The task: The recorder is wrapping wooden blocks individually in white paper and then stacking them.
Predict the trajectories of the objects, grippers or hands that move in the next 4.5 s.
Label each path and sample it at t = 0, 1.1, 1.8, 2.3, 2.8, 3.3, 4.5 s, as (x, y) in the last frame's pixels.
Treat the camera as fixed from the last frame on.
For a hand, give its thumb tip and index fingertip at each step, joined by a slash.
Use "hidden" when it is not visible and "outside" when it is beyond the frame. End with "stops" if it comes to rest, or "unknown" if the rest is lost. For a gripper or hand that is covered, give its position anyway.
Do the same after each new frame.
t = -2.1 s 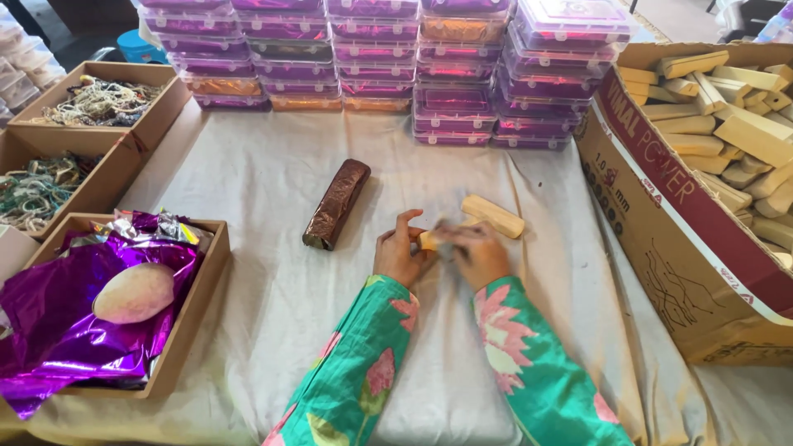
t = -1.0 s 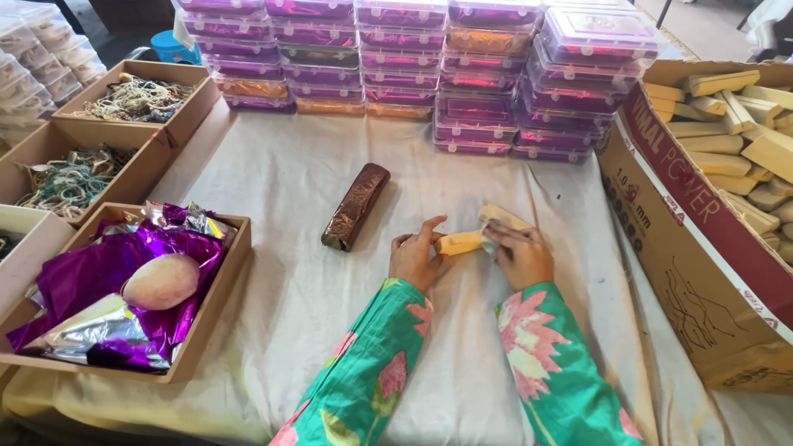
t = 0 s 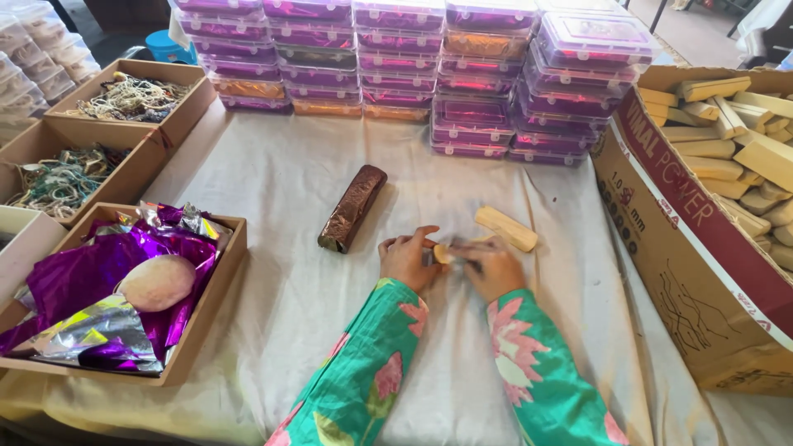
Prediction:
small white paper sheet: hidden (455, 247) (491, 243) (488, 243) stops
right hand: (469, 266)/(452, 249) (462, 258)/(451, 246) (489, 251)/(481, 242) (487, 251)/(479, 243) (491, 250)/(483, 238) (484, 252)/(472, 240) (488, 251)/(476, 239)

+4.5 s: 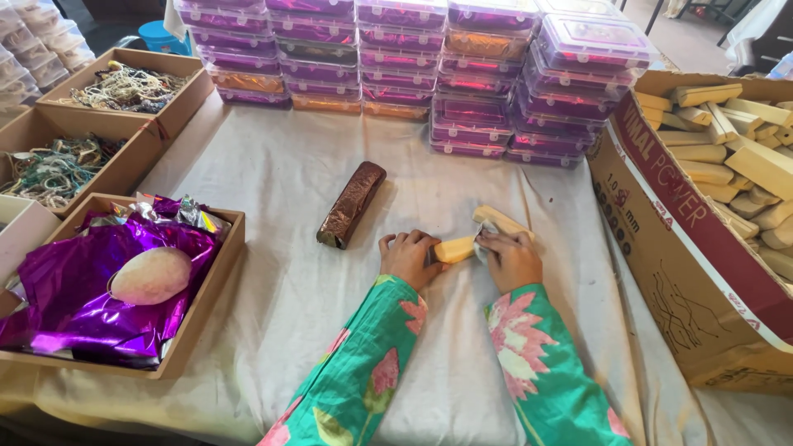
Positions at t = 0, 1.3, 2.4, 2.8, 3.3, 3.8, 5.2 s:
yellowish wooden block: (456, 249) (471, 244) (454, 234) (449, 245) (450, 247) (459, 244) (469, 241)
small white paper sheet: (483, 242) (443, 251) (498, 230) (470, 242) (462, 240) (452, 246) (442, 246)
left hand: (446, 269)/(437, 243) (442, 268)/(437, 244) (443, 251)/(441, 227) (436, 257)/(428, 223) (435, 260)/(431, 226) (435, 260)/(436, 222) (436, 262)/(438, 224)
right hand: (487, 252)/(475, 240) (458, 263)/(447, 251) (505, 237)/(504, 216) (477, 253)/(461, 232) (469, 255)/(455, 236) (468, 262)/(455, 245) (459, 266)/(442, 247)

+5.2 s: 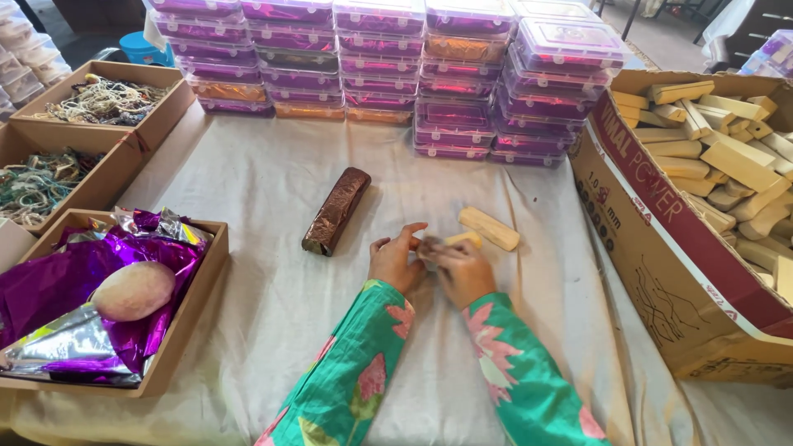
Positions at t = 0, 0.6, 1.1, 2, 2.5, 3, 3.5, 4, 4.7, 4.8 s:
yellowish wooden block: (455, 243) (455, 243) (456, 242) (441, 247) (444, 244) (439, 251) (436, 252) (437, 253) (442, 251) (456, 244)
small white paper sheet: (428, 249) (424, 249) (427, 250) (465, 241) (475, 238) (470, 241) (465, 242) (451, 248) (457, 245) (433, 250)
left hand: (423, 266)/(423, 227) (421, 263)/(424, 227) (422, 265)/(424, 227) (426, 264)/(426, 226) (421, 258)/(427, 225) (429, 267)/(420, 220) (426, 270)/(418, 222) (426, 271)/(422, 224) (431, 265)/(421, 245) (432, 265)/(421, 245)
right hand: (445, 268)/(428, 250) (436, 267)/(423, 252) (446, 267)/(428, 249) (471, 253)/(458, 235) (482, 244)/(472, 228) (474, 255)/(462, 238) (469, 255)/(456, 243) (455, 258)/(443, 246) (466, 258)/(451, 246) (448, 266)/(434, 253)

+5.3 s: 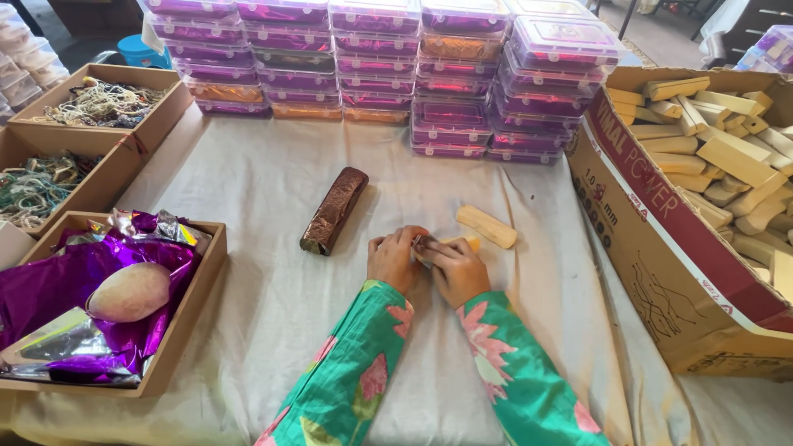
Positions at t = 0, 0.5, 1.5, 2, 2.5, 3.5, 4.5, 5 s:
yellowish wooden block: (456, 245) (455, 243) (460, 242) (435, 212) (478, 246) (469, 248) (447, 228) (446, 247)
small white paper sheet: (423, 250) (423, 248) (425, 250) (504, 229) (487, 230) (483, 225) (452, 251) (477, 230)
left hand: (421, 261)/(422, 234) (420, 261)/(419, 218) (421, 264)/(420, 216) (423, 237)/(412, 212) (469, 284)/(463, 242) (458, 269)/(446, 253) (450, 272)/(419, 202) (442, 255)/(435, 226)
right hand: (440, 264)/(426, 250) (434, 263)/(421, 249) (438, 263)/(425, 251) (513, 223)/(516, 204) (494, 222)/(476, 218) (496, 221)/(482, 212) (452, 238)/(439, 230) (477, 229)/(466, 229)

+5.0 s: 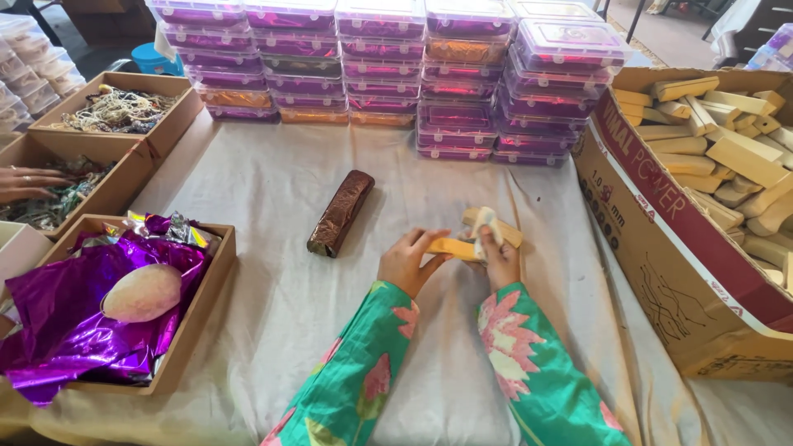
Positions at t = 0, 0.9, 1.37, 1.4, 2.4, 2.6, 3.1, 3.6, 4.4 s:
yellowish wooden block: (454, 249) (464, 240) (448, 241) (451, 242) (490, 258) (463, 240) (449, 252) (460, 261) (415, 223)
small white paper sheet: (484, 232) (476, 242) (478, 235) (480, 237) (509, 227) (481, 236) (462, 232) (487, 227) (561, 247)
left hand: (449, 257)/(442, 228) (462, 279)/(436, 215) (454, 267)/(419, 206) (454, 266)/(425, 210) (475, 286)/(475, 259) (465, 283)/(454, 231) (453, 279)/(438, 217) (453, 274)/(448, 251) (402, 225)/(400, 219)
right hand: (484, 230)/(473, 231) (481, 233)/(458, 233) (478, 237)/(469, 240) (481, 235)/(472, 237) (527, 227)/(492, 217) (483, 231)/(460, 225) (463, 241)/(453, 240) (490, 225)/(494, 209) (499, 248)/(501, 223)

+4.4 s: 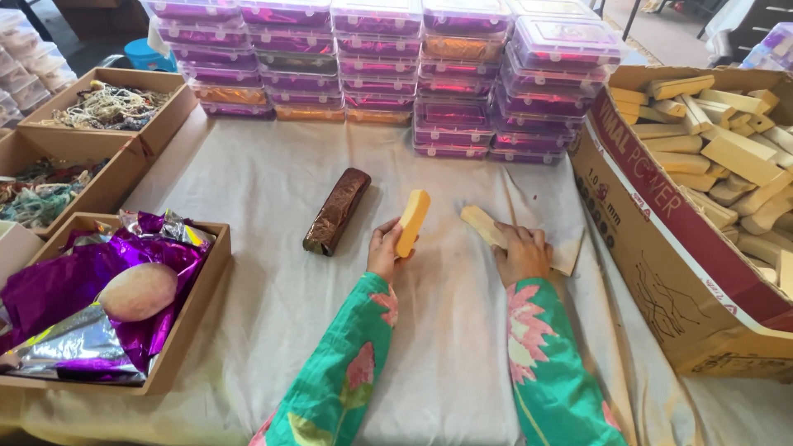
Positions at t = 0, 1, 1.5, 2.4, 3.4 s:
yellowish wooden block: (411, 223) (425, 224) (442, 243) (451, 241) (446, 236)
pale wooden block: (487, 227) (442, 228) (452, 251) (452, 251) (445, 247)
left hand: (398, 224)/(397, 219) (436, 246)/(405, 218) (433, 265)/(426, 233) (427, 255)/(425, 230) (422, 250)/(416, 226)
right hand: (495, 249)/(498, 224) (440, 263)/(449, 233) (465, 245)/(475, 219) (471, 257)/(470, 229) (469, 251)/(469, 223)

